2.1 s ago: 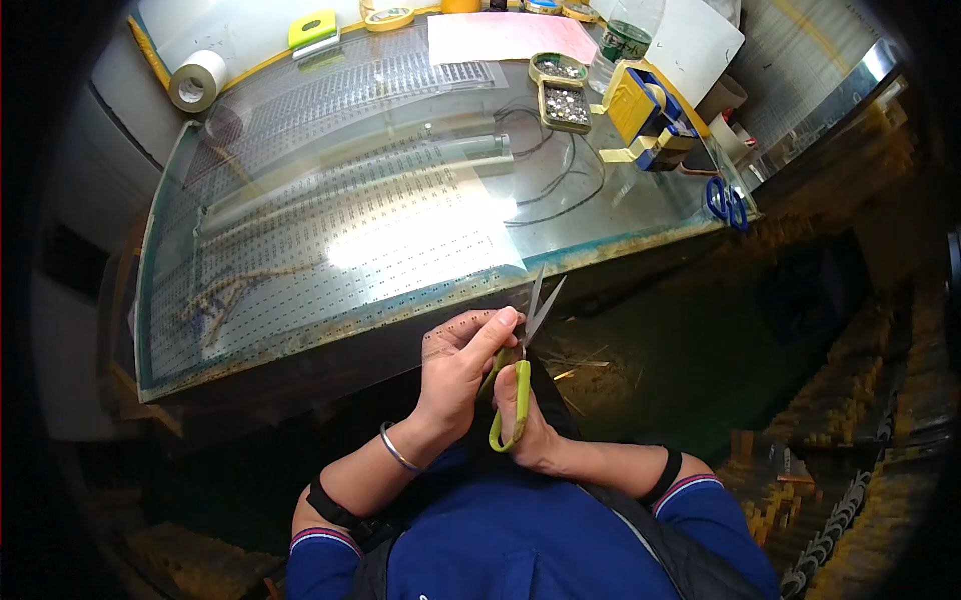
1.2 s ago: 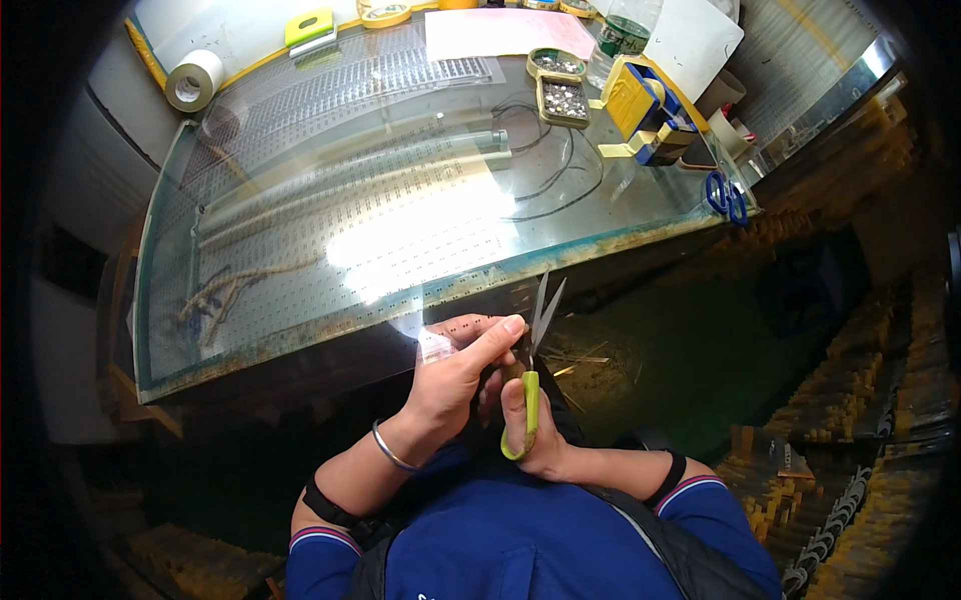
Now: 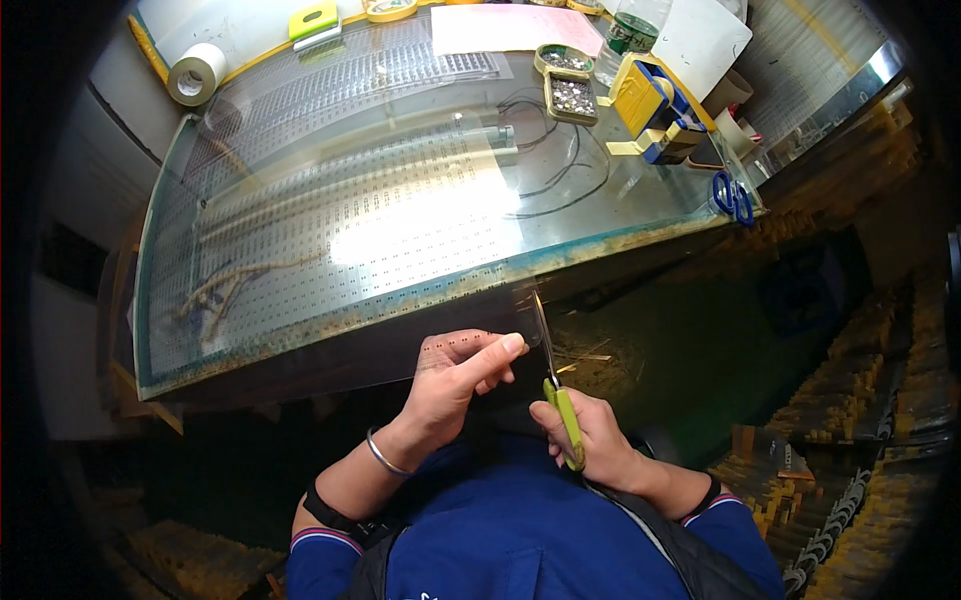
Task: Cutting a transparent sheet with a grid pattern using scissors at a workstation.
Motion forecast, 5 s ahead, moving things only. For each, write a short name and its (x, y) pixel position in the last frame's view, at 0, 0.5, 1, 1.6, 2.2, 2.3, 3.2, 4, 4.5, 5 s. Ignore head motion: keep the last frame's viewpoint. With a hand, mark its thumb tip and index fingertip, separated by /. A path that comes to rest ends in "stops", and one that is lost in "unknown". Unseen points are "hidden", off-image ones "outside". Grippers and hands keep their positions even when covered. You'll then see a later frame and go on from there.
green-handled scissors: (554, 382) (549, 382) (551, 378) (558, 372) (572, 360) (572, 360) (586, 335) (599, 309) (610, 285) (624, 199)
transparent sheet with fine dotted grid: (353, 262) (346, 264) (348, 273) (352, 281) (359, 299) (359, 299) (370, 312) (377, 321) (378, 322) (374, 306)
left hand: (513, 338)/(522, 352) (512, 340)/(517, 348) (519, 362)/(523, 371) (537, 385)/(541, 398) (554, 410)/(554, 423) (554, 411)/(555, 423) (566, 439)/(565, 450) (573, 454)/(564, 467) (572, 464)/(564, 475) (563, 453)/(565, 463)
right hand: (534, 408)/(550, 429) (530, 405)/(544, 428) (530, 403)/(546, 425) (540, 396)/(546, 413) (548, 379)/(555, 399) (548, 378)/(555, 399) (560, 350)/(563, 372) (574, 321)/(580, 352) (589, 294)/(590, 330) (580, 225)/(584, 218)

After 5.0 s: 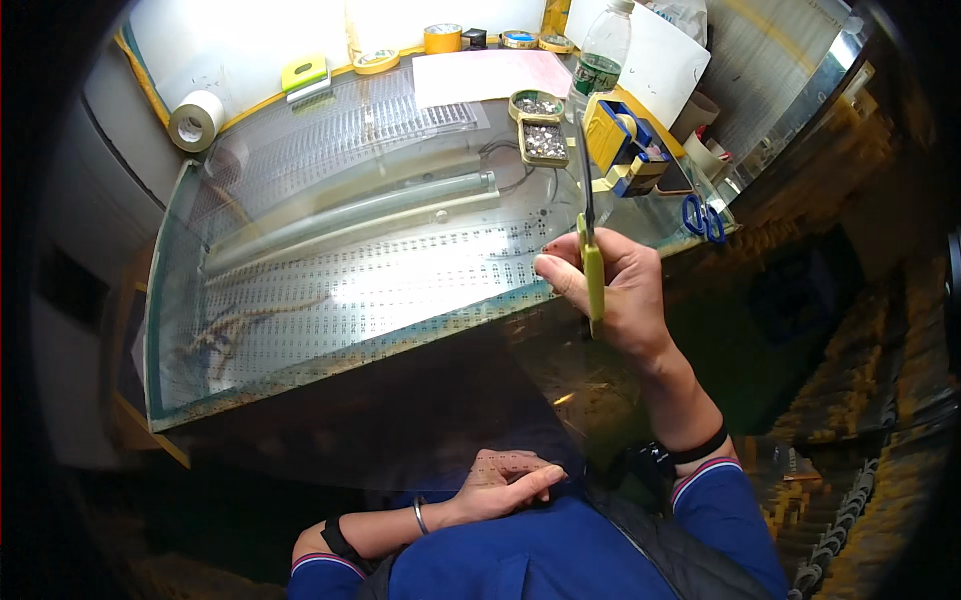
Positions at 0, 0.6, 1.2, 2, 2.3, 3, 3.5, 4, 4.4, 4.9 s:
green-handled scissors: (589, 237) (530, 298) (516, 382) (525, 400) (581, 374) (559, 372) (549, 375) (552, 384) (542, 386) (520, 395)
transparent sheet with fine dotted grid: (375, 345) (346, 263) (358, 272) (371, 276) (341, 274) (306, 288) (309, 242) (338, 264) (335, 272) (337, 275)
left hand: (555, 471)/(558, 481) (435, 366)/(455, 352) (494, 350)/(501, 362) (491, 367)/(496, 379) (471, 382)/(478, 381) (329, 401)/(305, 375) (211, 416)/(193, 373) (438, 440)/(433, 416) (410, 360)/(436, 356) (465, 355)/(478, 366)
right hand: (551, 264)/(555, 257) (496, 327)/(486, 335) (509, 392)/(485, 413) (521, 417)/(501, 440) (570, 388)/(546, 410) (546, 392)/(532, 399) (522, 396)/(516, 403) (526, 405)/(514, 406) (517, 410)/(506, 407) (501, 411)/(486, 416)

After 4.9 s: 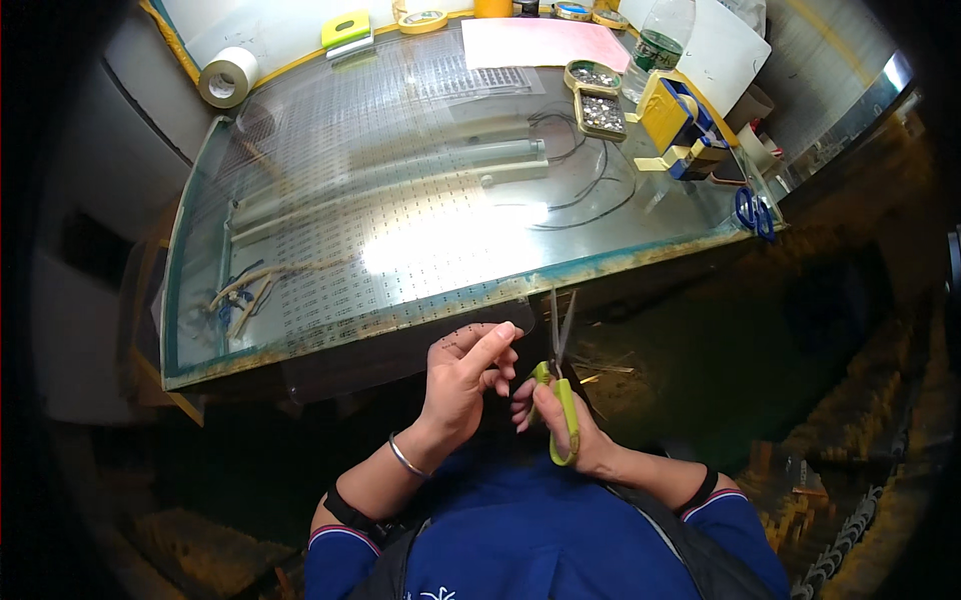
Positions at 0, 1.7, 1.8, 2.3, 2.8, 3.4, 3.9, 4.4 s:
green-handled scissors: (557, 374) (598, 349) (603, 346) (641, 294) (611, 321) (571, 362) (573, 368) (641, 308)
transparent sheet with fine dotted grid: (375, 232) (283, 177) (297, 151) (371, 273) (360, 274) (383, 280) (380, 281) (389, 294)
left hand: (506, 327)/(518, 339) (193, 355)/(192, 323) (130, 389)/(128, 361) (149, 358)/(137, 347) (509, 335)/(525, 345) (557, 330)/(562, 335) (555, 337)/(559, 352) (538, 425)/(543, 432)
right hand: (537, 389)/(519, 392) (575, 365)/(557, 371) (572, 364)/(559, 364) (581, 323)/(584, 321) (589, 333)/(555, 347) (556, 374)/(526, 383) (550, 383)/(525, 390) (601, 328)/(588, 334)

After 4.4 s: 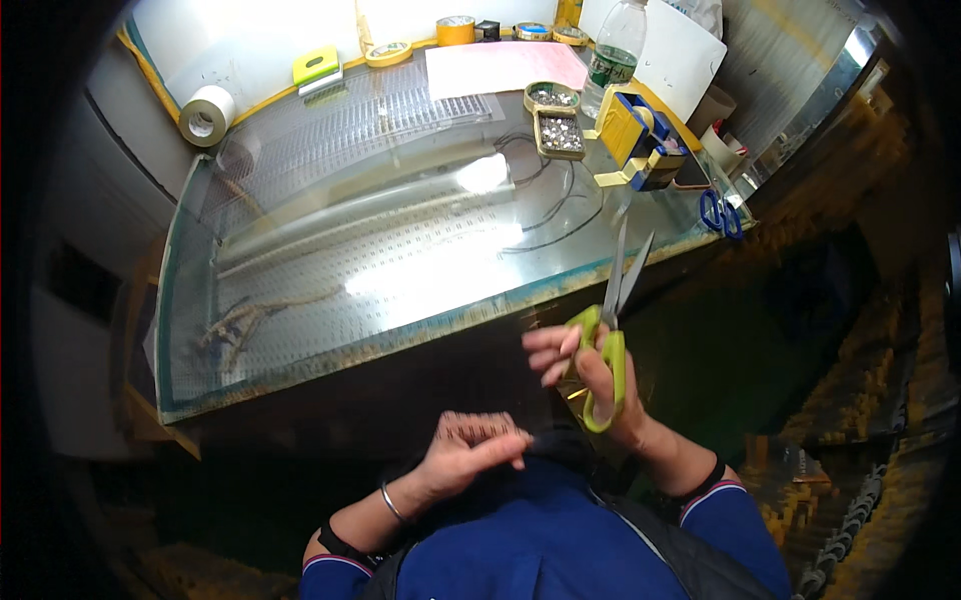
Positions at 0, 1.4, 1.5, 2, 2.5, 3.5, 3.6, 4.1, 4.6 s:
green-handled scissors: (608, 321) (538, 373) (538, 373) (537, 377) (572, 379) (575, 323) (573, 328) (567, 362) (549, 370)
transparent sheet with fine dotted grid: (368, 322) (366, 268) (366, 268) (371, 279) (377, 273) (345, 317) (346, 311) (356, 327) (362, 336)
left hand: (518, 440)/(524, 447) (504, 354)/(520, 356) (506, 355)/(520, 357) (505, 360)/(519, 368) (454, 387)/(466, 404) (151, 388)/(142, 376) (269, 434)/(267, 437) (488, 408)/(507, 415) (512, 436)/(525, 447)
right hand: (569, 343)/(559, 350) (527, 379)/(495, 399) (527, 379)/(501, 401) (525, 390)/(496, 409) (565, 400)/(547, 424) (519, 366)/(536, 362) (518, 369)/(531, 366) (546, 381)/(532, 390) (531, 388)/(527, 406)

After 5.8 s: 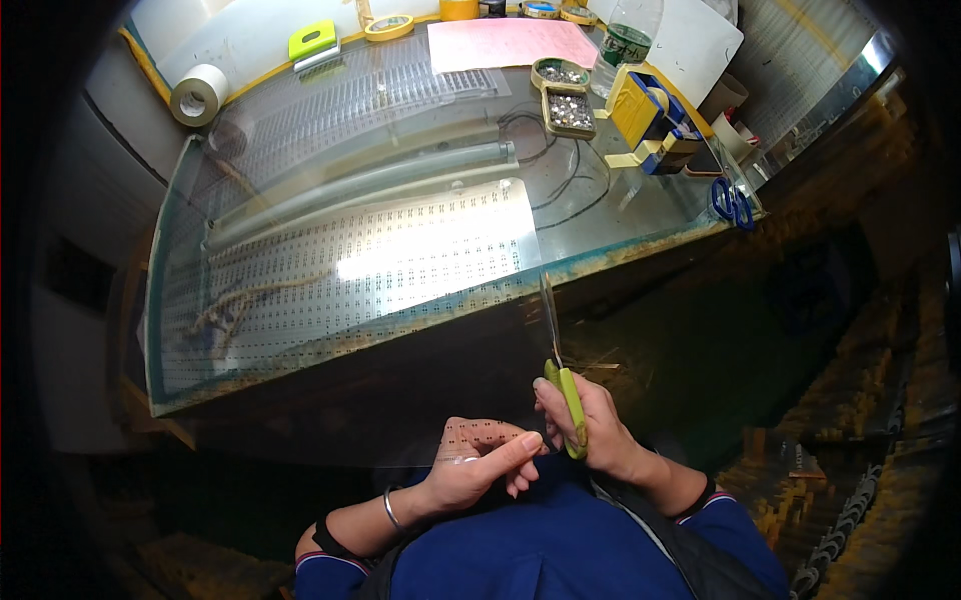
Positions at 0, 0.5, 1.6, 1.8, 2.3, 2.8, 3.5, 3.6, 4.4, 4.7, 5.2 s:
green-handled scissors: (560, 366) (572, 359) (590, 331) (589, 329) (614, 288) (633, 265) (660, 164) (666, 168) (649, 169) stops
transparent sheet with fine dotted grid: (360, 322) (369, 328) (381, 340) (379, 341) (356, 331) (360, 316) (261, 160) (266, 151) (331, 81) (324, 68) (324, 68)
left hand: (530, 436)/(542, 451) (545, 445)/(552, 455) (562, 474)/(564, 484) (562, 476)/(564, 486) (553, 452)/(560, 459) (198, 429)/(215, 420) (129, 281)/(134, 270) (133, 270)/(136, 261) (281, 176)/(300, 141) (277, 114)/(256, 121) (285, 161)/(327, 117)
right hand: (539, 384)/(540, 406) (548, 377)/(550, 401) (567, 344)/(563, 368) (567, 347)/(562, 371) (599, 305)/(568, 321) (616, 319)/(615, 304) (619, 187)/(621, 179) (621, 188)/(623, 180) (608, 183)/(611, 183) stops

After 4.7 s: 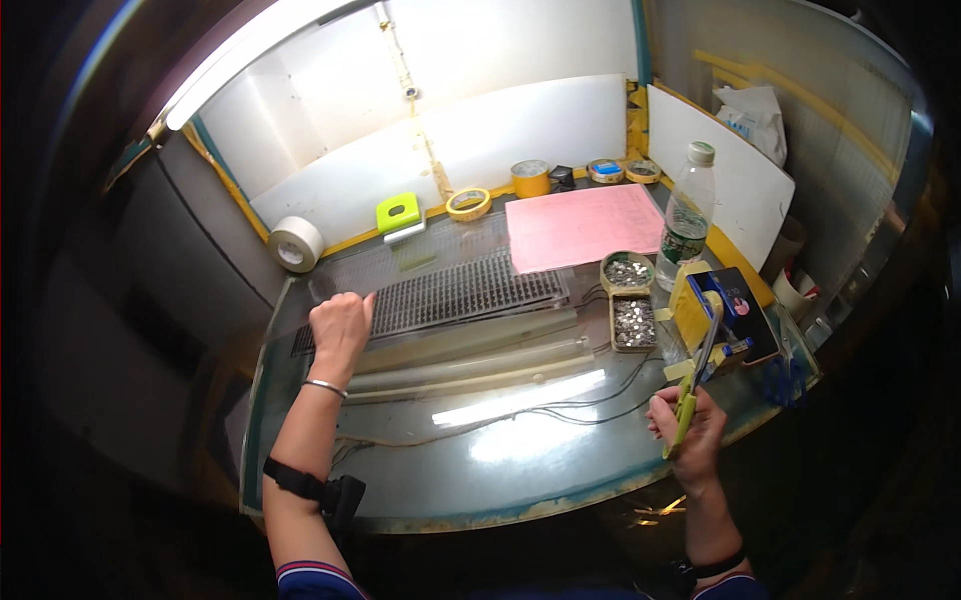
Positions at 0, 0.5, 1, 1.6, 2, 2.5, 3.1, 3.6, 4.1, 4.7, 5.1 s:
green-handled scissors: (692, 382) (695, 379) (692, 382) (685, 378) (718, 380) (686, 488) (630, 493) (615, 559) (611, 549) (610, 557) (655, 551)
transparent sheet with black stripes: (435, 295) (434, 299) (432, 292) (315, 266) (390, 377) (413, 383) (433, 470) (448, 472) (460, 482) (454, 485) (452, 486)
transparent sheet with black stripes: hidden hidden hidden (329, 242) (398, 310) (411, 336) stops
left hand: (370, 301)/(351, 304) (380, 345)/(417, 306) (390, 324)/(404, 304) (183, 296)/(183, 307) (273, 398)/(279, 390) (395, 435)/(391, 424) (408, 551)/(401, 535) (572, 514)/(582, 518) (599, 528)/(603, 531) (590, 534)/(590, 551) (570, 572)/(578, 573)
right hand: (654, 403)/(659, 400) (657, 402)/(661, 398) (656, 401)/(659, 399) (654, 396)/(657, 393) (679, 397)/(679, 394) (645, 505)/(648, 498) (583, 528)/(594, 520) (609, 567)/(572, 564) (594, 560)/(570, 545) (598, 572)/(571, 574) (642, 568)/(615, 576)

